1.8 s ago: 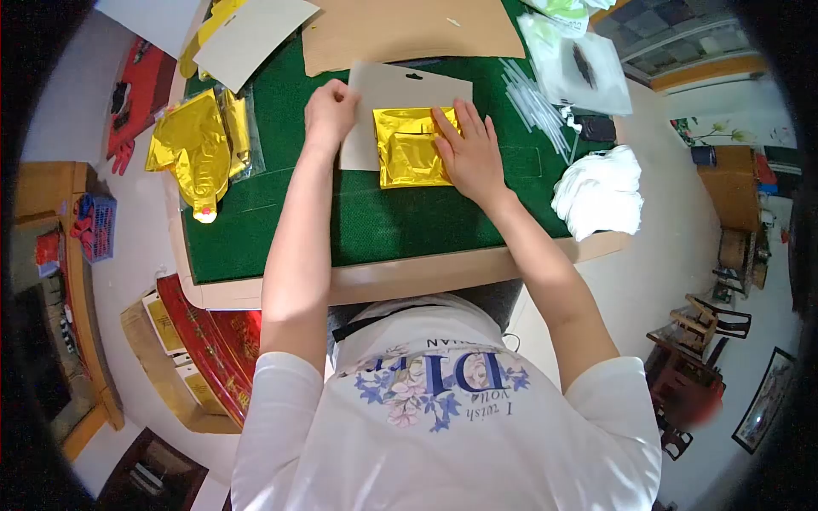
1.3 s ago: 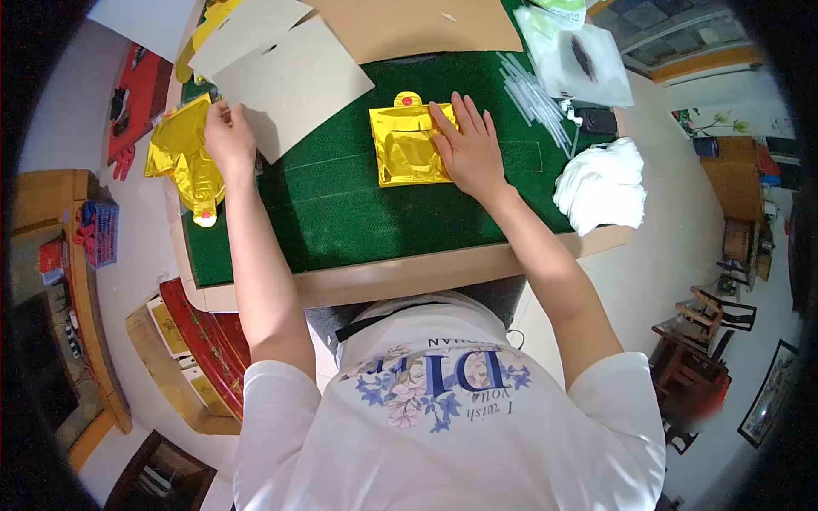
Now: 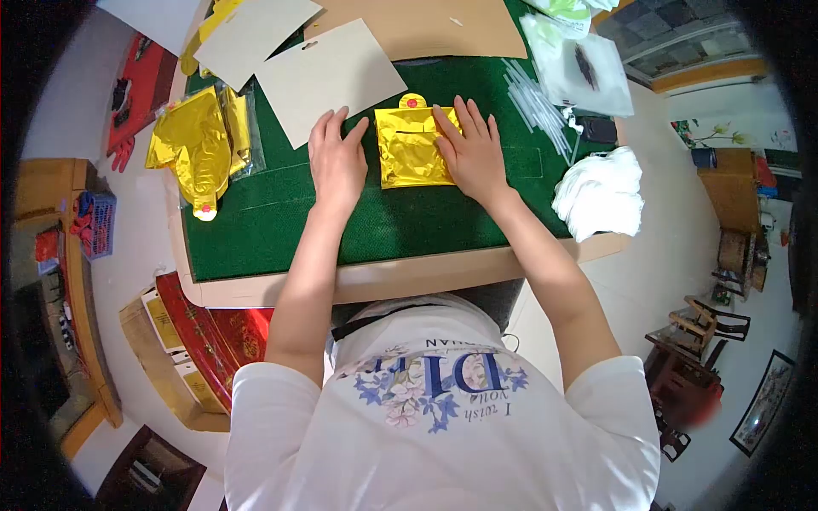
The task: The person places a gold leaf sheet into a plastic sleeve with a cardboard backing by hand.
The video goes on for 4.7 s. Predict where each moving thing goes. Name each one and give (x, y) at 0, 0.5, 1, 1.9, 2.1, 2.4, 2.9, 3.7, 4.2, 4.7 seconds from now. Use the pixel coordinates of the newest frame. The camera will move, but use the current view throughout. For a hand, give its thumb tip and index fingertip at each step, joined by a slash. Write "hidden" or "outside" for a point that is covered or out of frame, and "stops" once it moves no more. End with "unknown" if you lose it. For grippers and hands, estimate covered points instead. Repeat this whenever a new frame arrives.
folded gold foil sheet: (419, 147) (419, 147) (419, 147) (419, 147) (419, 147) (419, 147) (419, 147) (433, 123) (442, 125) (447, 152)
cardboard backing card: (330, 82) (330, 82) (320, 80) (505, 177) (505, 177) (500, 174) (531, 221) (463, 162) (466, 158) (445, 163)

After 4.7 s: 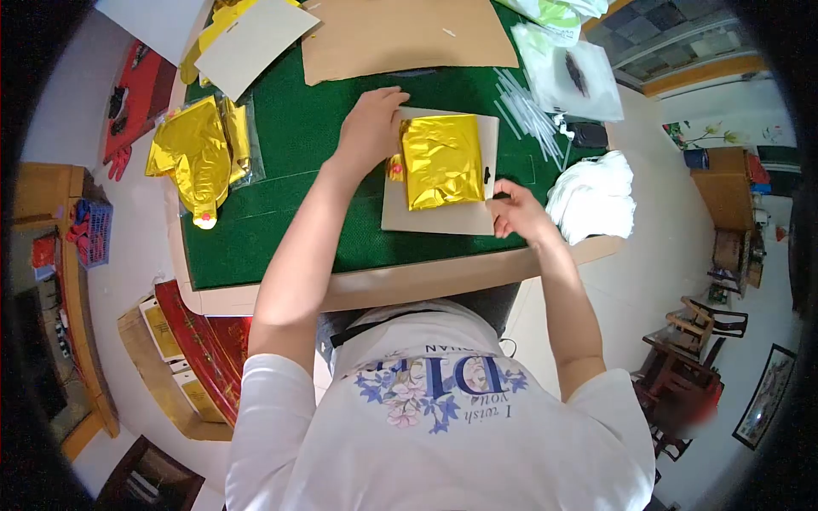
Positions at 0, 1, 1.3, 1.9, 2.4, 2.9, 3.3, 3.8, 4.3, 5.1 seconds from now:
left hand: (398, 117)/(402, 101) (395, 162)/(391, 136) (402, 160)/(401, 135) (436, 173)/(429, 141) (383, 141)/(382, 127) (387, 138)/(382, 124) (399, 136)/(392, 140) (396, 139)/(386, 139) (440, 174)/(429, 137) (457, 202)/(451, 152)
right hand: (486, 200)/(489, 199) (509, 173)/(502, 156) (501, 171)/(493, 153) (499, 163)/(490, 142) (451, 154)/(446, 127) (446, 160)/(439, 131) unknown

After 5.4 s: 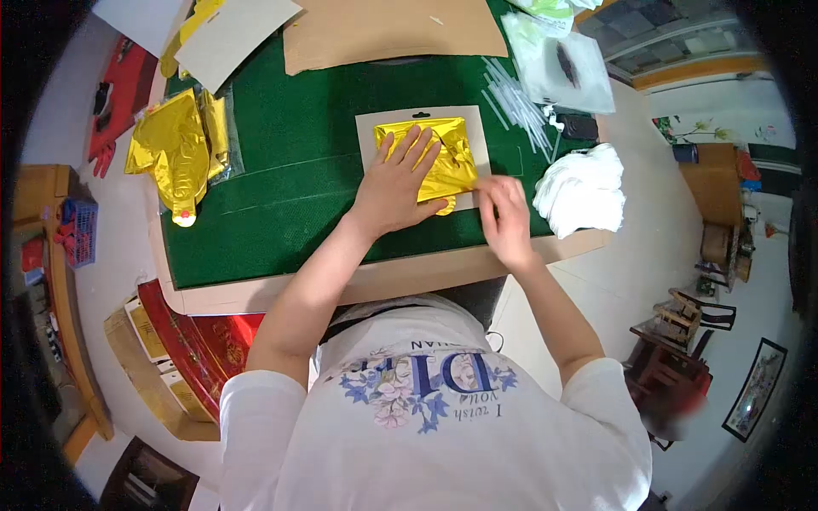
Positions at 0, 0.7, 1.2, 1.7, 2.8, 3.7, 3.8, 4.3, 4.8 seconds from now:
right hand: (486, 197)/(478, 181) (493, 226)/(469, 205) (498, 224)/(467, 204) (472, 210)/(449, 193) (494, 216)/(476, 182) (479, 207)/(459, 172) (475, 206)/(455, 172) (475, 206)/(448, 174) (465, 205)/(442, 175)

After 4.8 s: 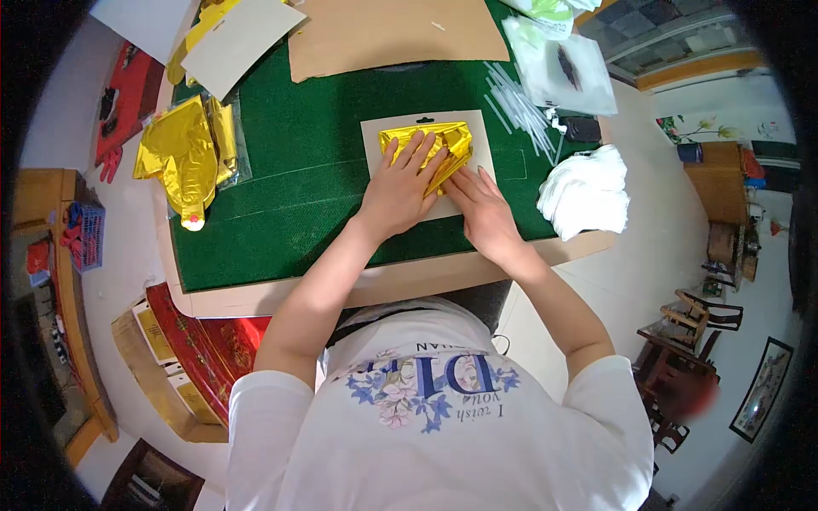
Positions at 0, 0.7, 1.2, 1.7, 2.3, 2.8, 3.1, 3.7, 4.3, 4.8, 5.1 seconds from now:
right hand: (469, 209)/(446, 179) (492, 195)/(478, 168) (475, 173)/(467, 158) (471, 174)/(467, 164) (474, 176)/(471, 160) (462, 193)/(464, 183) (451, 214)/(444, 186) (460, 211)/(449, 177) (459, 199)/(445, 178) (489, 189)/(482, 171) (469, 177)/(470, 171)

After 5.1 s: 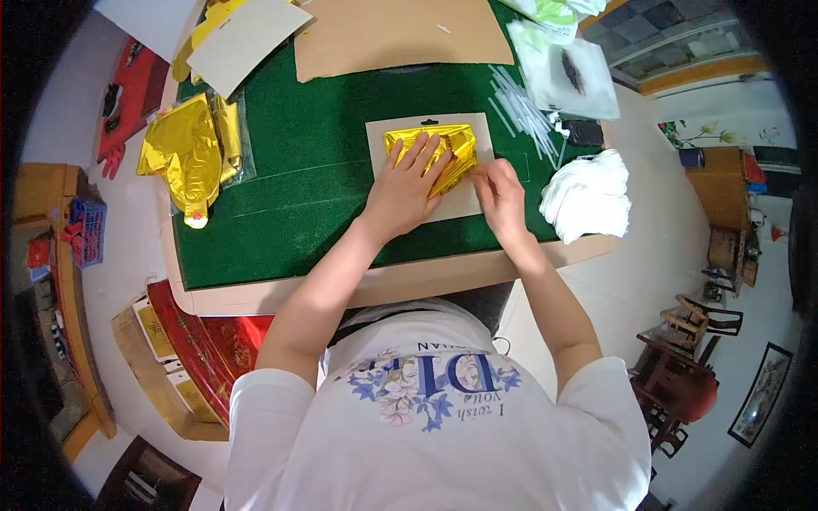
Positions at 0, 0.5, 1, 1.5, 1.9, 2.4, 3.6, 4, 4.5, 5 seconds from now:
right hand: (473, 179)/(474, 174) (465, 176)/(466, 170) (461, 203)/(452, 184) (544, 156)/(542, 144) (559, 132)/(562, 128) (563, 131)/(564, 130) (484, 204)/(474, 187) (476, 188)/(469, 171) (467, 157)/(464, 133) (459, 157)/(463, 130)

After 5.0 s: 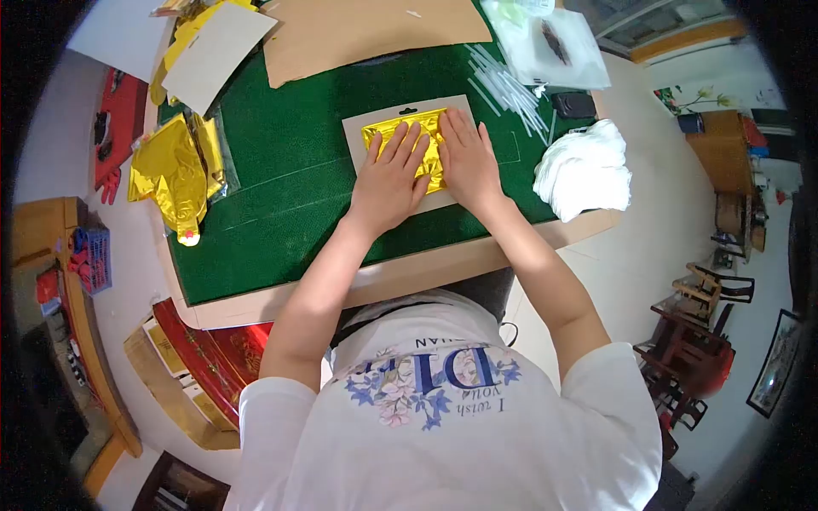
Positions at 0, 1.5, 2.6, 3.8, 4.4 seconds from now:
left hand: (425, 177)/(424, 137) (350, 124)/(352, 117) (413, 161)/(400, 126) stops

